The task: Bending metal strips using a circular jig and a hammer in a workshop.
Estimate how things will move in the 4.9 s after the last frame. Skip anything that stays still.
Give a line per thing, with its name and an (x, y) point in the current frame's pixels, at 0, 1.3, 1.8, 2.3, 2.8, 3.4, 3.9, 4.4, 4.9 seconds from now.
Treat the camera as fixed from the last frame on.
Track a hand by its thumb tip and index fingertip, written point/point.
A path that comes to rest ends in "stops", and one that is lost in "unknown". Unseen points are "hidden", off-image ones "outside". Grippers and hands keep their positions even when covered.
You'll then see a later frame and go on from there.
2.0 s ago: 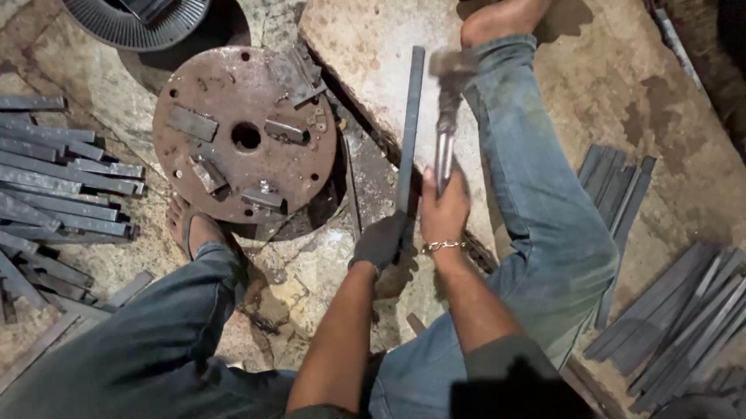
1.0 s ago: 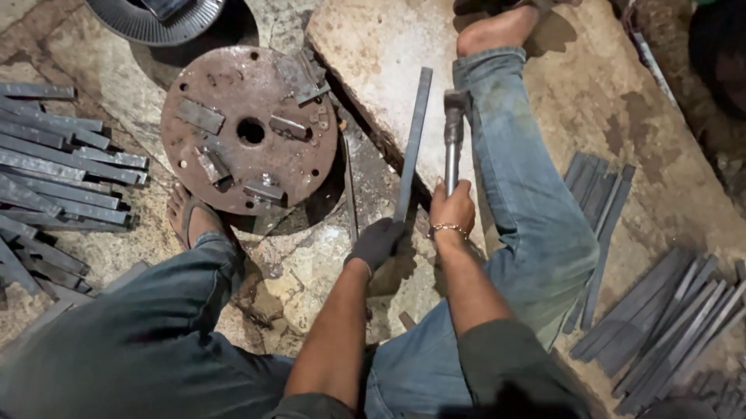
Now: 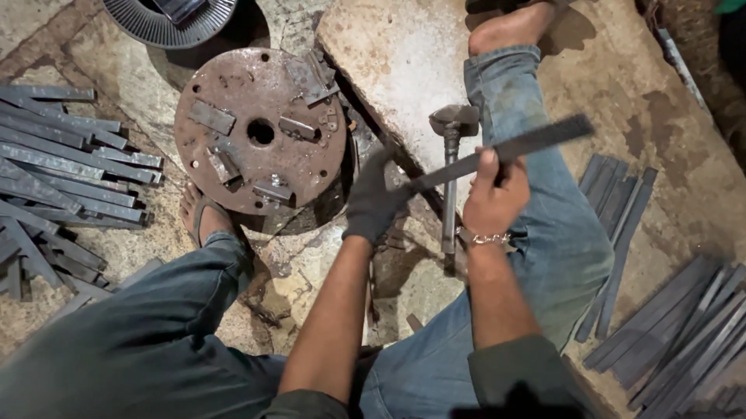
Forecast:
flat grey metal strip: (495, 155) (416, 106) (417, 100) (426, 107) (414, 108) (409, 113) (412, 102) (407, 107) (413, 99)
hammer with metal handle: (451, 169) (465, 148) (531, 91) (570, 115) (534, 93) (503, 92) (496, 100) (422, 124) (449, 119)
left hand: (421, 179)/(391, 148) (412, 168)/(414, 177) (403, 163)/(415, 183) (410, 167)/(419, 194) (398, 174)/(410, 198) (395, 173)/(410, 202) (406, 174)/(404, 185) (402, 167)/(404, 183) (397, 165)/(410, 196)
right hand: (487, 152)/(483, 152) (456, 175)/(474, 169) (479, 131)/(489, 124) (509, 146)/(515, 152) (485, 134)/(499, 139) (454, 141)/(479, 133) (466, 148)/(477, 153) (424, 168)/(443, 164) (440, 161)/(458, 161)

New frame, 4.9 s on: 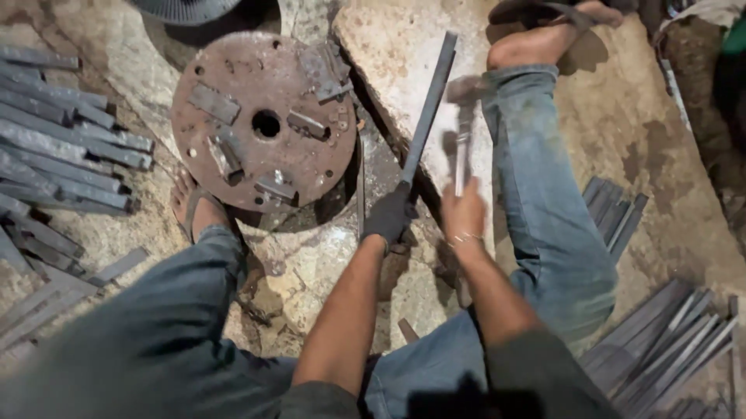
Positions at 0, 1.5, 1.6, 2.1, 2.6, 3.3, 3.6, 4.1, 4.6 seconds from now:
flat grey metal strip: (428, 116) (429, 113) (434, 109) (431, 112) (420, 135) (431, 116) (438, 113) (424, 103) (428, 99)
hammer with metal handle: (463, 142) (578, 144) (469, 143) (514, 164) (491, 119) (463, 171) (458, 171) (466, 163) (573, 121)
left hand: (403, 183)/(413, 217) (410, 184)/(414, 206) (410, 176)/(418, 205) (411, 183)/(420, 209) (403, 201)/(417, 233) (416, 163)/(435, 183) (427, 141)/(452, 167) (411, 159)/(432, 176) (411, 170)/(419, 190)
right hand: (449, 185)/(466, 186) (482, 169)/(489, 181) (452, 185)/(472, 183) (468, 178)/(487, 179) (452, 149)/(476, 149) (454, 203)/(474, 206) (451, 206)/(471, 200) (455, 198)/(477, 197) (508, 154)/(509, 156)

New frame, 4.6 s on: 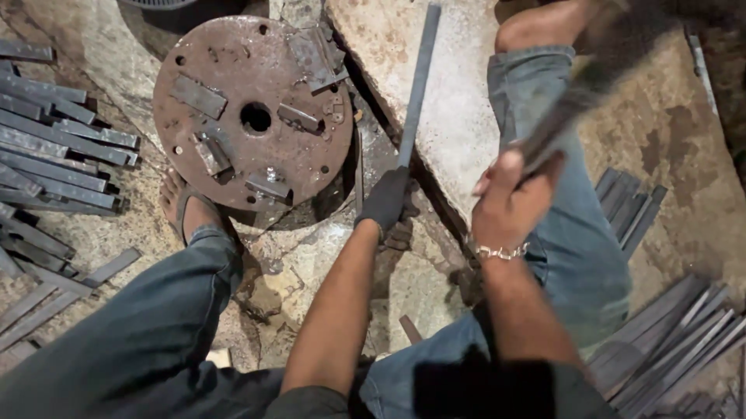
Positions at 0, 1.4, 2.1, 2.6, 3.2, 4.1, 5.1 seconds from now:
flat grey metal strip: (416, 93) (417, 78) (424, 78) (423, 94) (422, 166) (414, 115) (419, 99)
hammer with metal handle: (565, 111) (479, 116) (467, 121) (469, 159) (464, 183) (463, 168) (467, 148)
left hand: (402, 168)/(412, 188) (409, 132)/(400, 158) (415, 136)/(405, 155) (408, 163)/(413, 194) (417, 258)/(413, 265) (393, 159)/(410, 173) (408, 174)/(412, 197)
right hand: (497, 150)/(499, 152) (457, 159)/(471, 163) (446, 163)/(464, 162) (463, 195)/(484, 199) (417, 204)/(427, 198) (469, 178)/(483, 167) (460, 190)/(472, 195)

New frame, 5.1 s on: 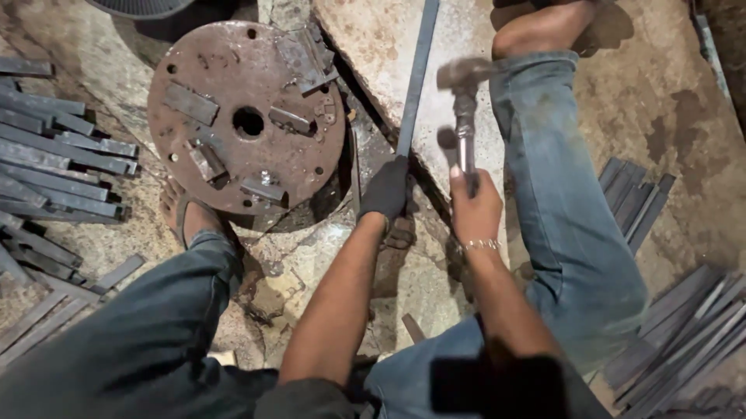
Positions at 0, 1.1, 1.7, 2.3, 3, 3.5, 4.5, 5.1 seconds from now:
flat grey metal strip: (416, 81) (431, 103) (434, 94) (452, 69) (429, 97) (432, 102) (442, 81) (420, 92)
hammer with metal handle: (465, 130) (461, 113) (453, 156) (457, 150) (474, 142) (465, 143) (460, 163) (464, 141)
left hand: (406, 157)/(410, 182) (418, 188)/(414, 179) (415, 176)/(409, 158) (440, 117)/(458, 138) (421, 185)/(413, 181) (423, 189)/(416, 179) (427, 124)/(457, 145) (410, 160)/(424, 180)
right hand: (457, 171)/(470, 178) (446, 162)/(462, 163) (441, 186)/(450, 198) (440, 185)/(441, 175) (451, 184)/(460, 192) (446, 183)/(460, 185) (464, 190)/(446, 194) (448, 174)/(458, 187)

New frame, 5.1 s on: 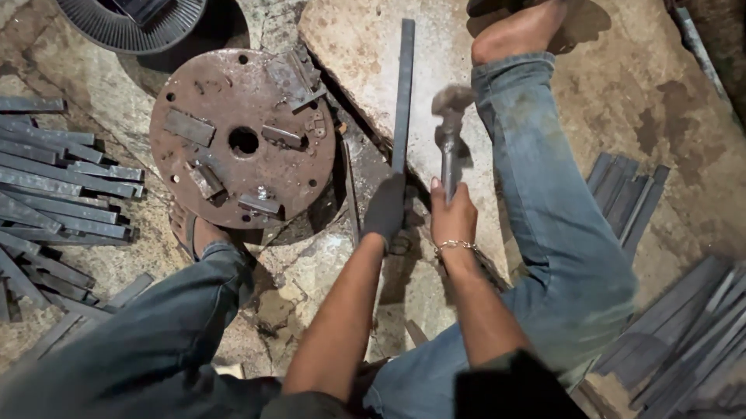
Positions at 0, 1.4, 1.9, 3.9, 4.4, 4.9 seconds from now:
flat grey metal strip: (402, 107) (411, 71) (410, 69) hidden (380, 51) (390, 53)
hammer with metal handle: (450, 149) (457, 85) (441, 115) hidden hidden (424, 142)
left hand: (399, 172)/(414, 189) (399, 132)/(374, 151) (399, 128)/(375, 157) unknown
right hand: (435, 182)/(447, 193) (439, 127)/(459, 123) (444, 141)/(463, 141) unknown

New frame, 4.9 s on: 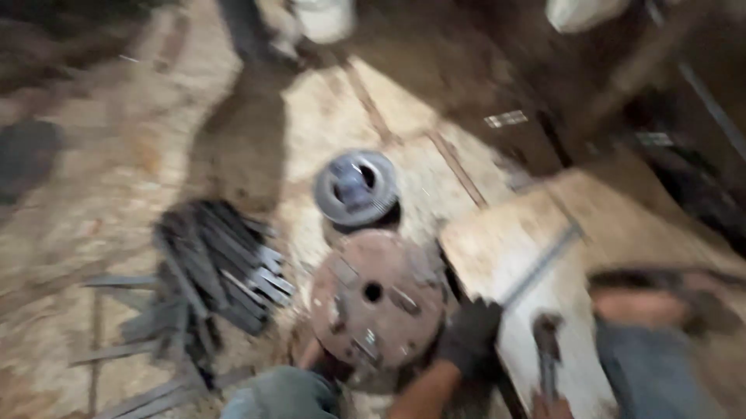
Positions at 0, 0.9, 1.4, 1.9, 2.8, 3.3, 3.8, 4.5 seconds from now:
flat grey metal strip: (530, 277) (553, 271) (553, 273) (556, 271) (544, 278) (548, 281) (545, 284) (529, 307)
hammer with metal handle: (547, 361) (609, 319) (573, 323) (546, 333) (543, 332) (541, 338) (553, 343) (574, 314)
left hand: (491, 330)/(493, 317) (523, 337)/(512, 299) (518, 339)/(509, 301) (517, 336)/(509, 299) (500, 316)/(489, 322) (493, 325)/(497, 323) (495, 337)/(495, 337) (477, 369)/(479, 367)
right hand: (533, 392)/(544, 394) (570, 338)/(593, 344) (549, 347)/(572, 354) (547, 359)/(561, 379) (539, 361)/(556, 372) (537, 370)/(556, 385) (542, 369)/(558, 388) (560, 340)/(578, 354)

